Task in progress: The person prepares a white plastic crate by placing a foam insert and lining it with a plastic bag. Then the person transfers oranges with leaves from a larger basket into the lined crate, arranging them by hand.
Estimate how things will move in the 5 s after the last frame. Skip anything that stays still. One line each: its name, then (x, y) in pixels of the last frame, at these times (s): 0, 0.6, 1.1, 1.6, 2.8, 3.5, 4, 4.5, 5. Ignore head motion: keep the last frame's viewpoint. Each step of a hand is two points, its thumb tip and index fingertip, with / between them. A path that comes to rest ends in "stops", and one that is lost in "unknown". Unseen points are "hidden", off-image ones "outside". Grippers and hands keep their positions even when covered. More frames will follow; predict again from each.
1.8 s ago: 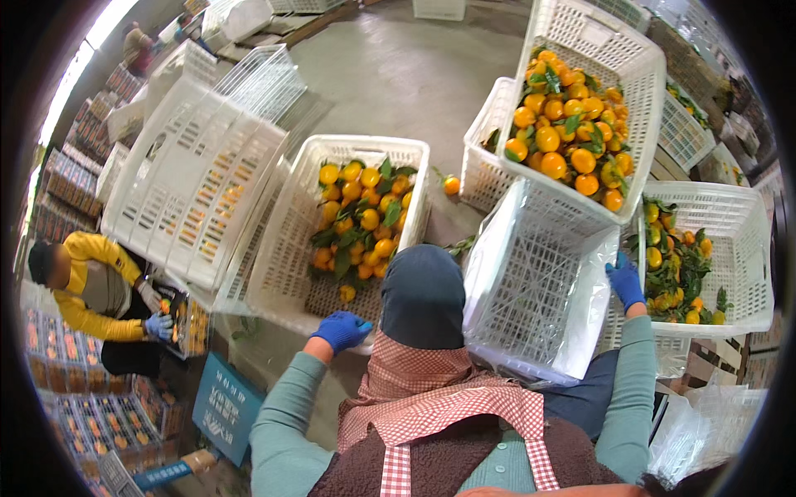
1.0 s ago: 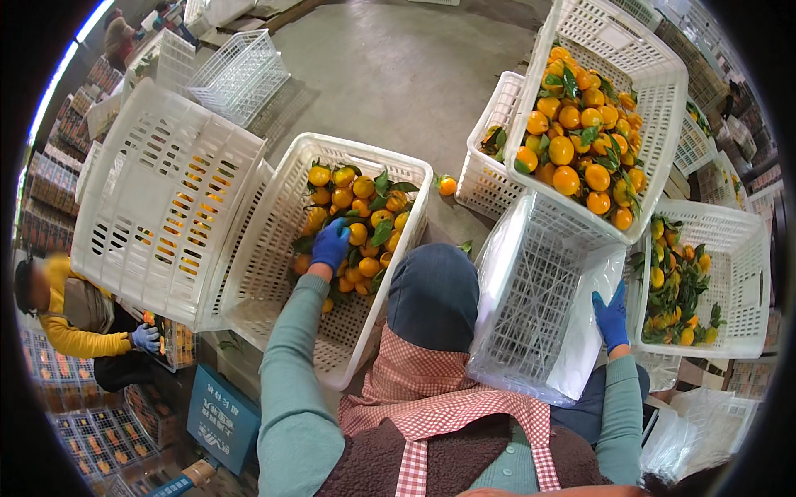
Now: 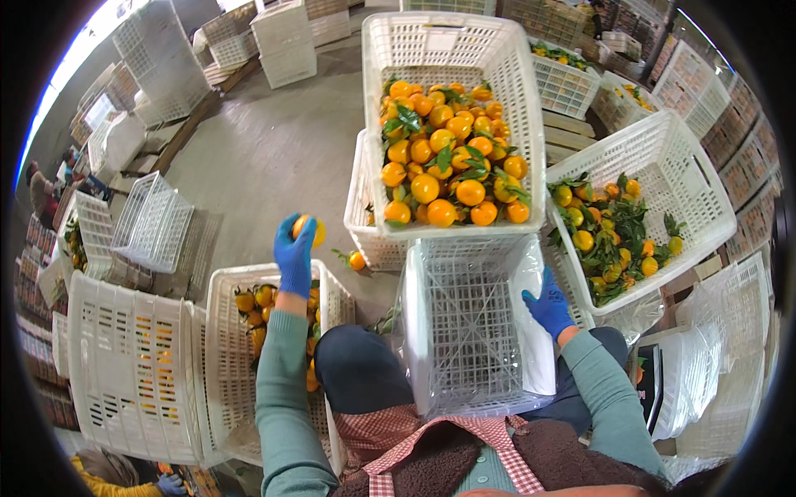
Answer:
yellowish orange with leaves: hidden hidden hidden (438, 118) (407, 198) (353, 242) (376, 266) (404, 294) (435, 325)
orange with leaves: hidden hidden hidden hidden hidden hidden (454, 171) (463, 298) (503, 297)
left hand: (307, 223)/(299, 218) (358, 114)/(334, 110) (365, 109)/(353, 102) (371, 113)/(361, 109) (371, 111)/(359, 105) (373, 111)/(362, 106) stops
right hand: (524, 294)/(548, 266) (535, 139)/(552, 128) (512, 104)/(518, 104) (434, 128)/(442, 108) (407, 216)/(406, 179) (355, 247)/(359, 245) (446, 184)/(442, 149) (477, 305)/(463, 277) (524, 90)/(534, 86)

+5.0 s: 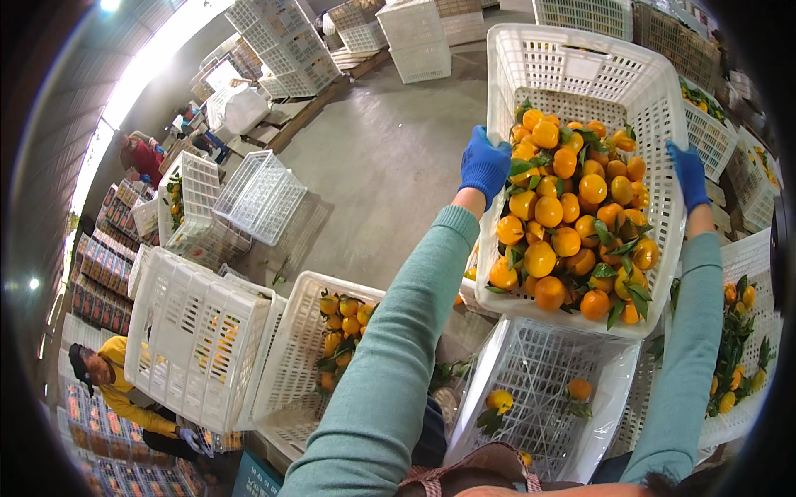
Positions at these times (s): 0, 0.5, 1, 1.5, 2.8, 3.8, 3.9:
large white basket of oranges: (580, 180) (572, 177) (589, 138) (586, 145) (567, 216) (573, 232) (573, 232)
left hand: (504, 145)/(490, 138) (489, 152)/(482, 148) (436, 224)/(418, 216) (437, 240)/(417, 229) (508, 211)/(483, 182) (495, 446)/(523, 427) (493, 449)/(523, 431)
right hand: (668, 145)/(678, 140) (663, 158)/(672, 165) (730, 249)/(742, 238) (730, 250)/(743, 238) (653, 158)/(667, 146) (572, 404)/(581, 372) (577, 403)/(581, 374)

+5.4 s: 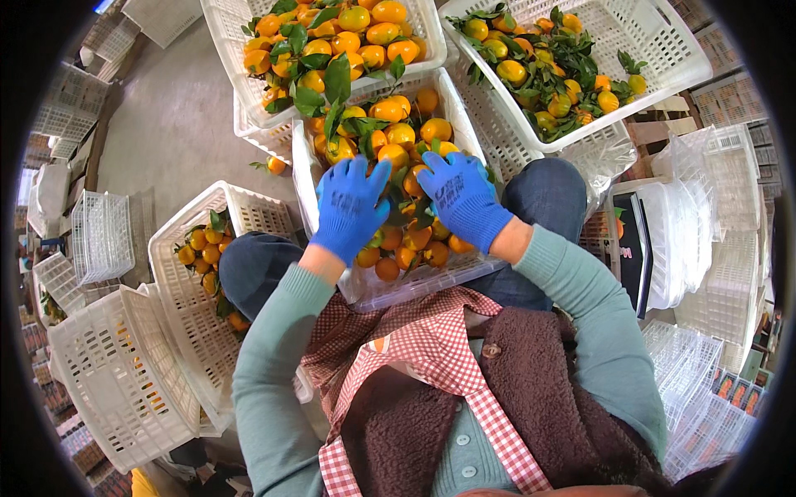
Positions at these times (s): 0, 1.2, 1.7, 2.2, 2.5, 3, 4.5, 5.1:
orange with leaves: hidden hidden (393, 159) (405, 244) (390, 261) (382, 265) hidden hidden
left hand: (389, 201)/(390, 173) (368, 234)/(376, 203) (372, 247)/(374, 203) (380, 263)/(371, 219) (364, 231)/(373, 197) (364, 236)/(374, 197) (397, 263)/(395, 252) (402, 272)/(384, 247)
right hand: (439, 198)/(429, 178) (404, 267)/(400, 251) (387, 172)/(398, 138) (411, 258)/(402, 220) (400, 267)/(384, 255) (385, 272)/(379, 261) (396, 147)/(384, 91) (416, 270)/(398, 239)

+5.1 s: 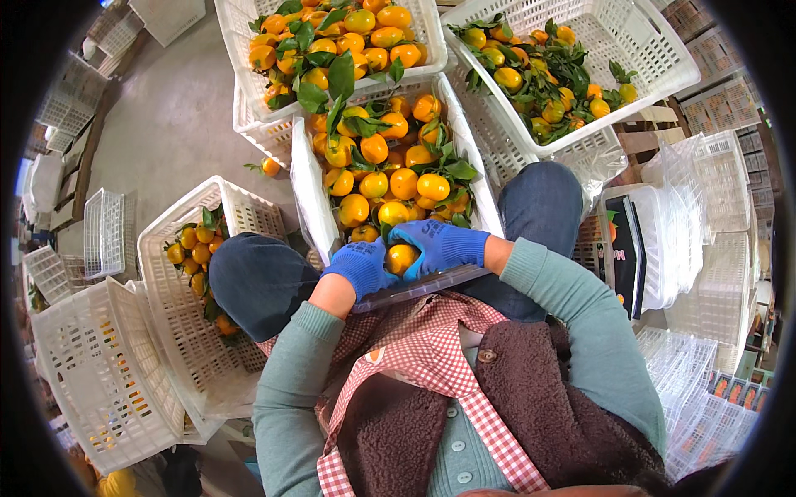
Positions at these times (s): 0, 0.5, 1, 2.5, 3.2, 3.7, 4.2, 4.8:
left hand: (397, 275)/(378, 250) (403, 268)/(382, 258) (396, 255)/(386, 256) (406, 252)/(384, 253) (392, 251)/(383, 249) (378, 273)/(379, 264) (410, 267)/(406, 260) (412, 269)/(409, 252)
right hand: (412, 272)/(394, 241) (416, 243)/(402, 233) (408, 241)/(402, 235) (413, 237)/(398, 221) (413, 267)/(412, 248) (395, 275)/(401, 259) (430, 261)/(423, 252) (419, 176)/(427, 134)

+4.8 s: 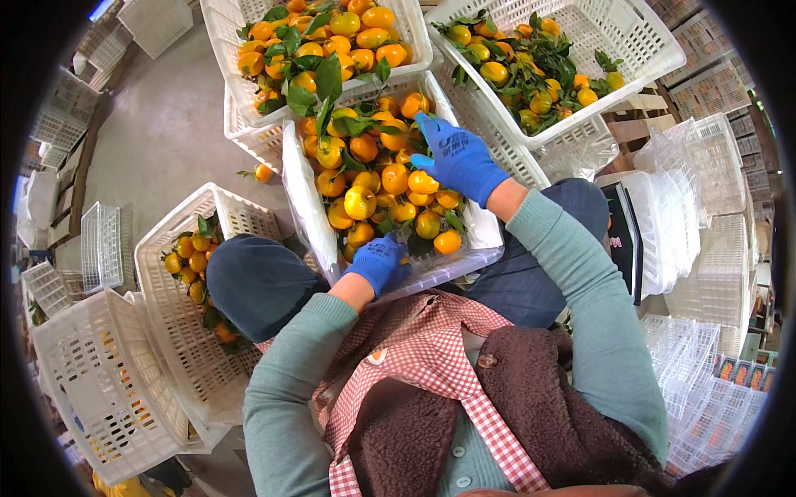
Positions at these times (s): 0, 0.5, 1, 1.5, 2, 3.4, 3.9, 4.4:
orange with leaves: hidden (332, 153) (329, 160) (429, 255) (417, 259) hidden hidden hidden
yellowish orange with leaves: hidden hidden hidden (341, 127) (341, 127) (342, 127) (449, 236) (441, 252)
left hand: (409, 267)/(404, 250) (410, 268)/(403, 256) (412, 270)/(406, 256) (409, 270)/(402, 265) (405, 268)/(401, 263) (432, 261)/(436, 242) (435, 266)/(436, 246) (427, 266)/(430, 245)
right hand: (411, 173)/(416, 132) (423, 144)/(421, 123) (343, 161)/(318, 155) (439, 269)/(414, 238) (419, 260)/(417, 251) (348, 139)/(342, 111) (444, 239)/(454, 212) (447, 257)/(455, 250)

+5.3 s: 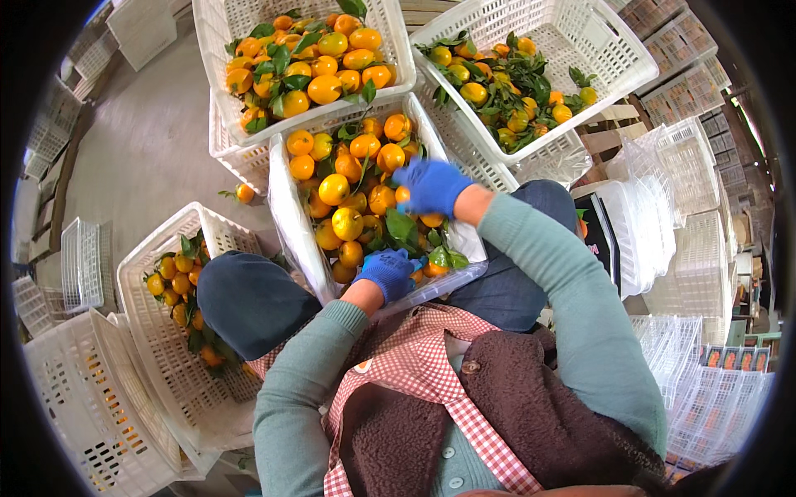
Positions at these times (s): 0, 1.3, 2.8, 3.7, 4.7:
left hand: (413, 283)/(418, 267) (403, 286)/(402, 268) (406, 325)/(388, 296) (337, 244)/(334, 239) (334, 248)/(316, 209)
right hand: (404, 206)/(403, 189) (412, 210)/(418, 203) (410, 276)/(407, 265) (381, 238)/(368, 209) (387, 187)/(385, 167)

